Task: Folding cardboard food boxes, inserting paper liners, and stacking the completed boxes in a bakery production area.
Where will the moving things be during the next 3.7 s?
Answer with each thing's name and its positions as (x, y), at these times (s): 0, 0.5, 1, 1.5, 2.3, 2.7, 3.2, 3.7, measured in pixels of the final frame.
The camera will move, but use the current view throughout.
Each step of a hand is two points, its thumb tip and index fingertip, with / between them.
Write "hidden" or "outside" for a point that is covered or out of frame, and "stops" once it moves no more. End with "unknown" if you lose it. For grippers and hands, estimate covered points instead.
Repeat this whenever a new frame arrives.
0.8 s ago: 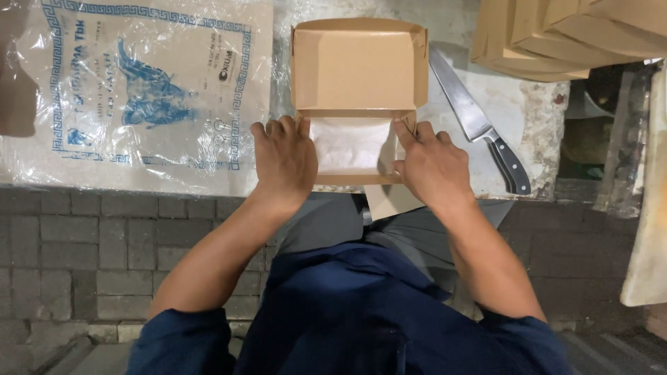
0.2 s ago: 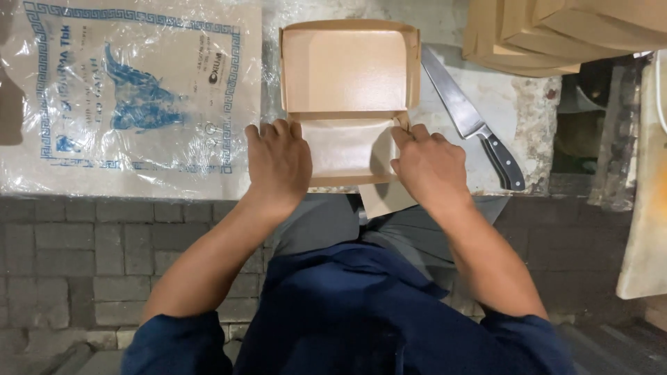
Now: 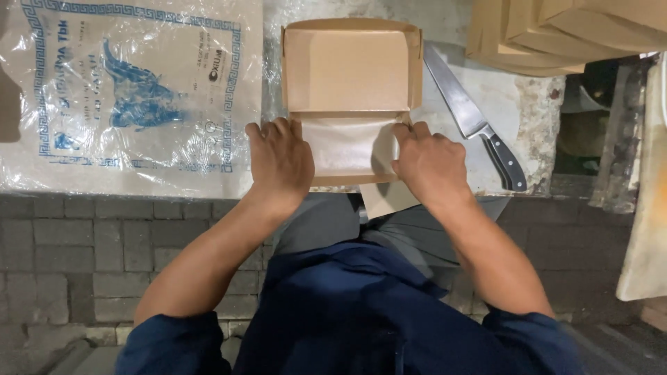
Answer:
brown cardboard food box: (351, 104) (353, 99) (364, 101) (400, 142) (391, 136) (392, 125) (399, 125) (398, 135)
glossy white paper liner: (348, 147) (350, 142) (367, 143) hidden hidden hidden hidden hidden
left hand: (293, 150)/(285, 144) (306, 111)/(276, 71) (306, 107)/(287, 66) (325, 182)/(345, 135) (351, 188)/(353, 142) (354, 183)/(351, 136) (375, 192)/(368, 144) (363, 193)/(344, 146)
right hand: (400, 162)/(401, 134) (389, 177)/(429, 112) (419, 163)/(442, 122) (439, 156)/(461, 123) (420, 162)/(459, 125) (375, 184)/(383, 171) (392, 188)/(399, 159) (407, 243)/(417, 191)

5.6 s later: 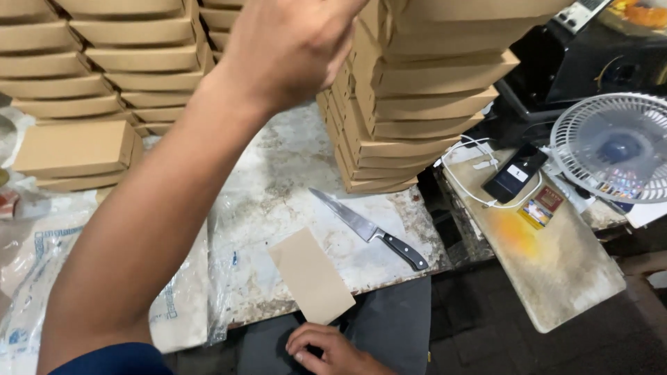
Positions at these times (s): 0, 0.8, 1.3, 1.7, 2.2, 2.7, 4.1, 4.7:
tan paper liner sheet: (311, 275) (307, 268) (305, 260) (311, 272) (313, 283) (304, 281) stops
right hand: (296, 349)/(290, 348) (340, 293)/(342, 275) (338, 293)/(331, 286) (353, 288)/(347, 281) (360, 277)/(358, 275) (357, 279)/(357, 281) (355, 286)/(354, 283) (356, 285)/(353, 282)

